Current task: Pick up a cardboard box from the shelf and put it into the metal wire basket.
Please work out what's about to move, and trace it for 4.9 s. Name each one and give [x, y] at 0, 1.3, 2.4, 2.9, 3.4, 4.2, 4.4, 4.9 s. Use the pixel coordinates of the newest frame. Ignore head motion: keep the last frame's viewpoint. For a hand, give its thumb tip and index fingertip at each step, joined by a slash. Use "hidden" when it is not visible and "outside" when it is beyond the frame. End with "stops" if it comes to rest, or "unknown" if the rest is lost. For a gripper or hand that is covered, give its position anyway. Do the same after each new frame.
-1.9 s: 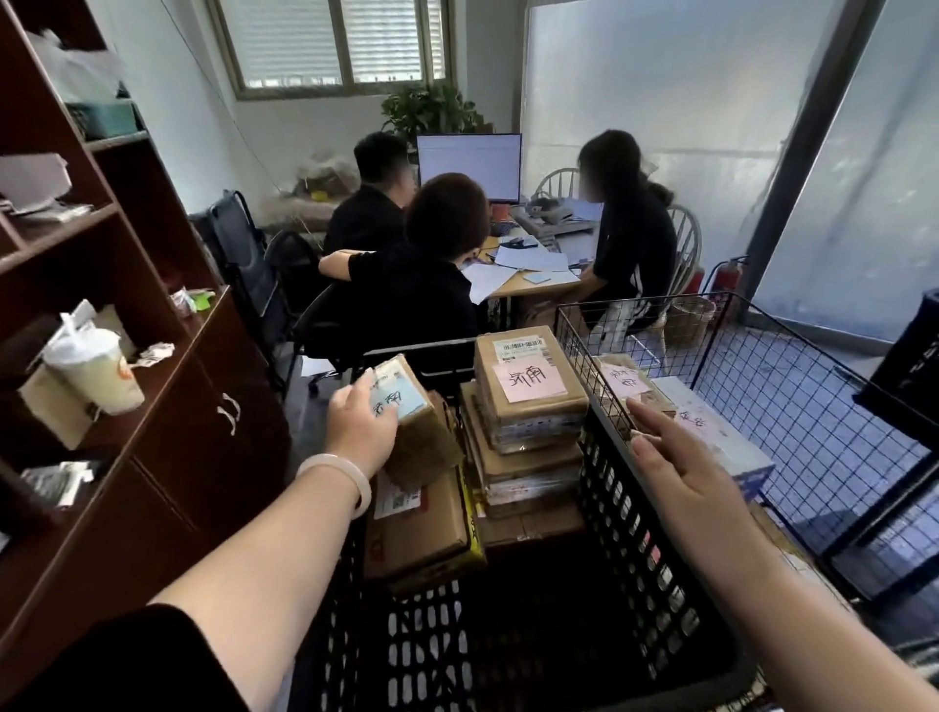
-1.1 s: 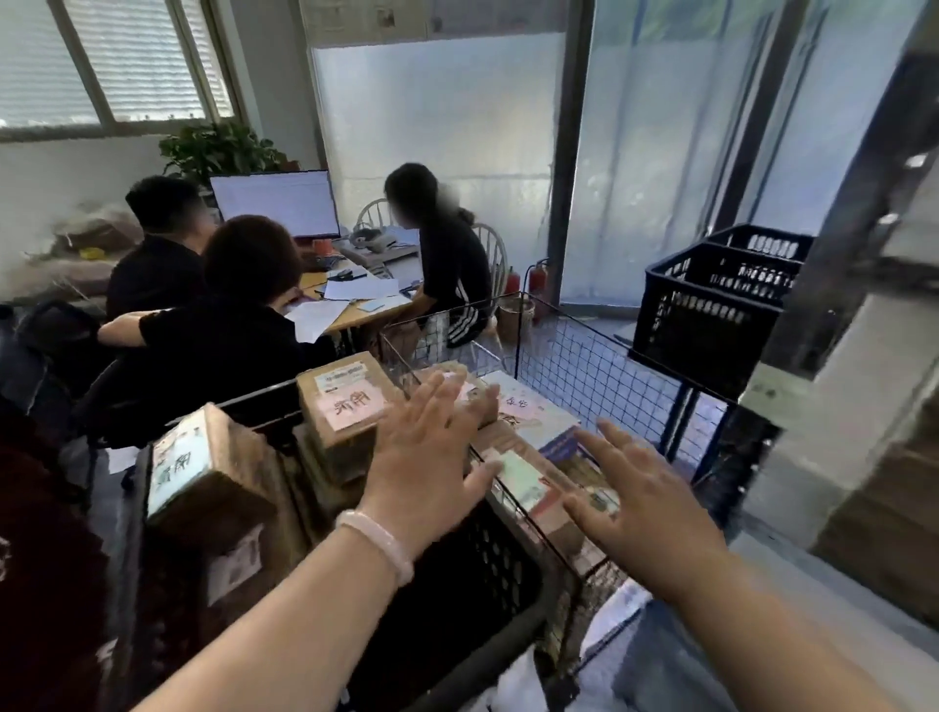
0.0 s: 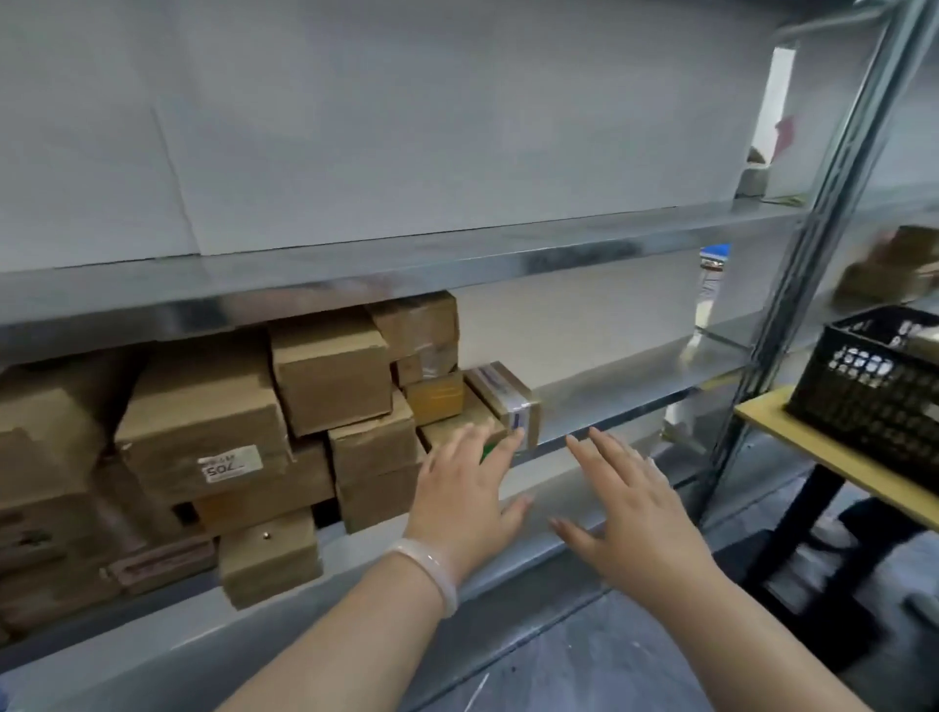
cardboard box with pink note and blue-printed tape: [502, 402] [509, 384] [540, 354] [349, 620] outside hidden hidden hidden
left hand: [532, 489]/[520, 421] [548, 393]/[518, 374] [515, 397]/[498, 368] [378, 674]/[181, 699] unknown
right hand: [548, 515]/[571, 427] [579, 375]/[574, 348] [581, 335]/[557, 317] [412, 573]/[383, 483] outside unknown

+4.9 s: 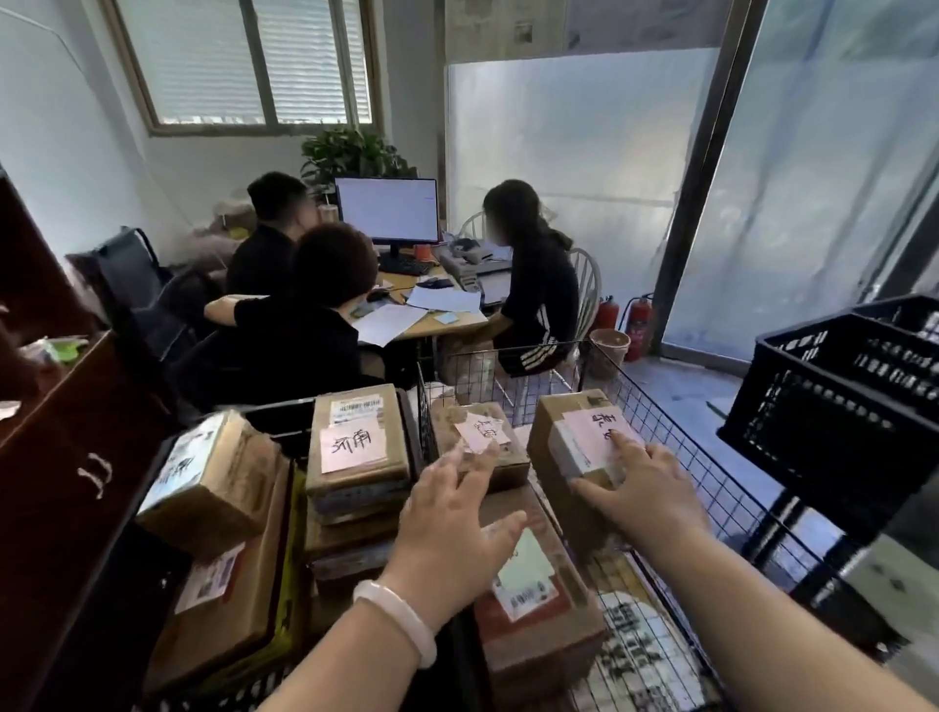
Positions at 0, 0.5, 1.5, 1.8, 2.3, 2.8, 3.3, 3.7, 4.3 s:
cardboard box with pink note and blue-printed tape: [582, 462] [552, 430] [532, 422] stops
left hand: [520, 503]/[491, 431] [518, 460]/[505, 407] [593, 484]/[591, 415] outside/[899, 625] unknown
right hand: [568, 479]/[617, 428] [537, 438]/[570, 410] [606, 512]/[651, 438] outside unknown

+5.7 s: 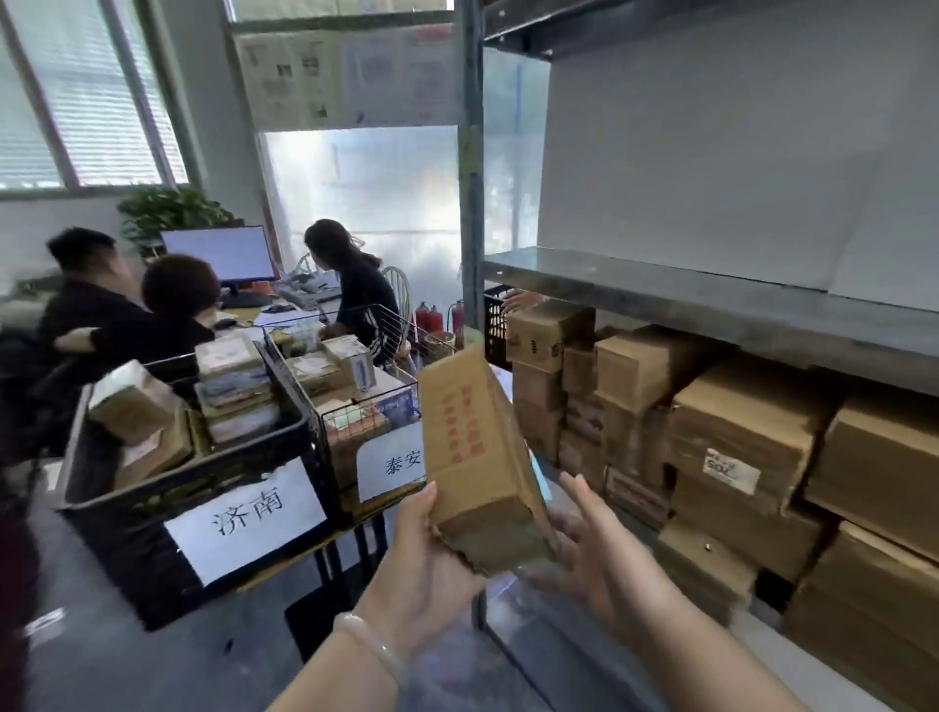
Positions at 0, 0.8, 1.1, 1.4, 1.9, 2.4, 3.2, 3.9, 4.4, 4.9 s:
cardboard box with bright blue note: [484, 458] [365, 403] [388, 372] [379, 358] [390, 329] [394, 348] [374, 355] stops
left hand: [446, 484]/[494, 477] [388, 424]/[362, 412] [387, 366]/[347, 364] [378, 343]/[331, 338] [334, 320]/[320, 310] [334, 339]/[325, 313] [339, 349]/[333, 326] [383, 336]/[379, 307] [494, 365]/[507, 319] [781, 583]/[825, 495]
right hand: [562, 476]/[534, 476] [399, 366]/[394, 338] [406, 368]/[394, 333] [399, 330]/[388, 323] [383, 312]/[387, 297] [379, 327]/[386, 321] [359, 345]/[371, 335] [377, 343]/[396, 310] [481, 367]/[520, 323] [782, 602]/[928, 547]

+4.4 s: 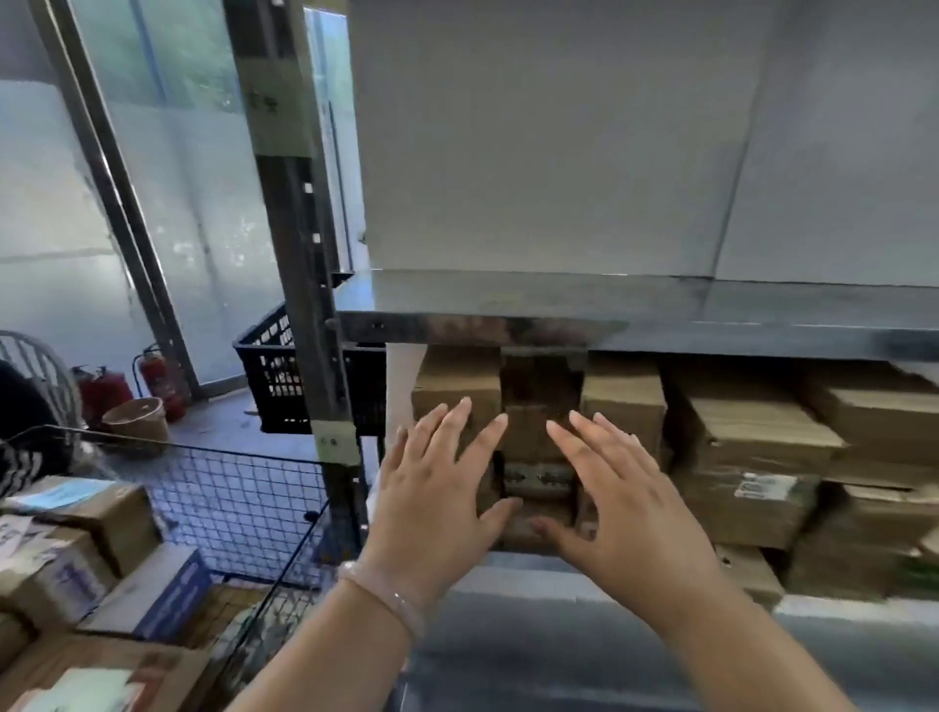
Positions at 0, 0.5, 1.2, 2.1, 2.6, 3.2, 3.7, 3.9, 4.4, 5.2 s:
small cardboard box with red print and pink note: hidden outside outside outside outside outside outside outside [153, 616] outside
left hand: [518, 494]/[500, 407] outside outside outside outside outside outside outside [130, 646]/[37, 664] outside
right hand: [532, 518]/[552, 414] outside outside outside outside outside outside/[846, 689] outside [323, 565]/[309, 483] [130, 524]/[103, 474]

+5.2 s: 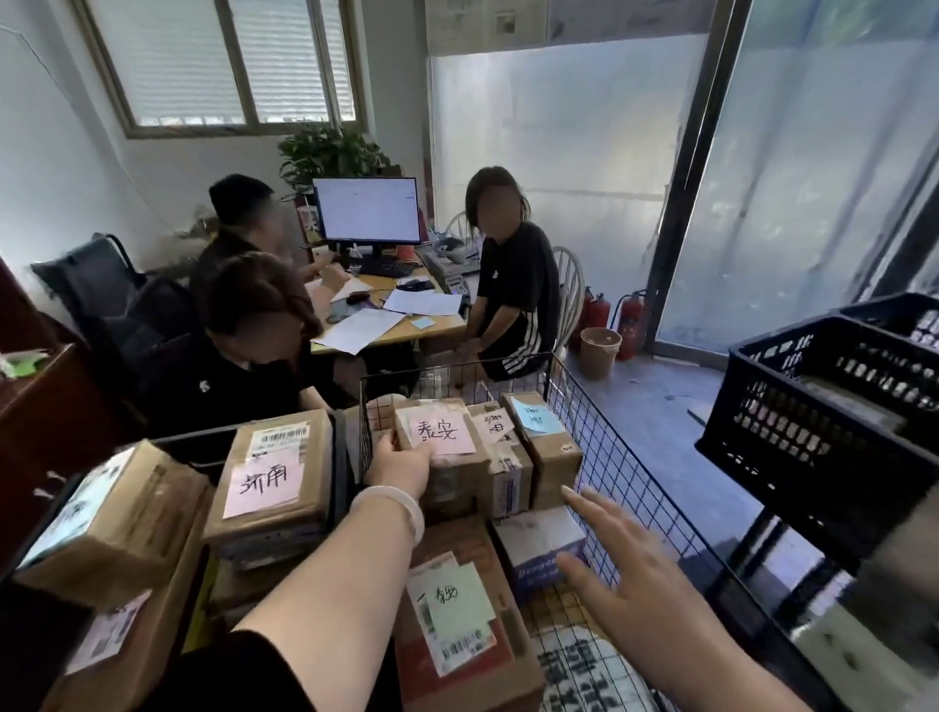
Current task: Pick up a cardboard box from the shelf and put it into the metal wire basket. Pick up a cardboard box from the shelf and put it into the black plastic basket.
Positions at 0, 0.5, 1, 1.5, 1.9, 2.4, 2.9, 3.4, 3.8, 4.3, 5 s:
small cardboard box with red print and pink note: [442, 448] [431, 451] [422, 438] [429, 445] stops
left hand: [429, 441]/[400, 427] [449, 453]/[423, 414] [447, 442]/[431, 426] [652, 538]/[657, 450] outside unknown
right hand: [553, 555]/[561, 480] [528, 531]/[539, 475] [520, 546]/[538, 477] [631, 644]/[684, 546] unknown

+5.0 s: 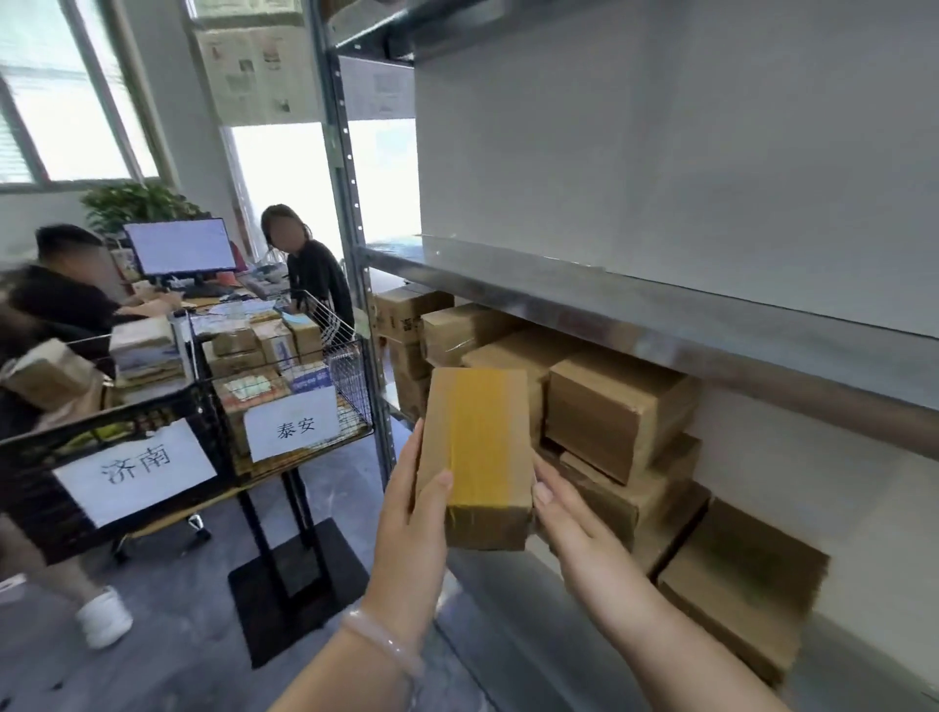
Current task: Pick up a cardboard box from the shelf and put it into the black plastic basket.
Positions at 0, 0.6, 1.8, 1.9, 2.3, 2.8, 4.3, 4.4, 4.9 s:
cardboard box with yellow tape and pink note: [477, 455] [232, 400] [106, 339] [99, 340] [73, 342] [50, 336] [93, 289] [93, 289] hidden
left hand: [449, 461]/[433, 419] [221, 423]/[218, 409] [85, 348]/[72, 346] [77, 347]/[72, 348] [49, 350]/[61, 357] [24, 350]/[47, 356] [211, 305]/[209, 269] [240, 318]/[246, 281] [406, 422]/[434, 367]
right hand: [531, 482]/[525, 438] [220, 450]/[220, 406] [186, 325]/[185, 304] [180, 323]/[183, 303] [153, 313]/[158, 295] [126, 315]/[137, 300] [214, 330]/[237, 294] [238, 337]/[267, 299] [398, 444]/[448, 394]

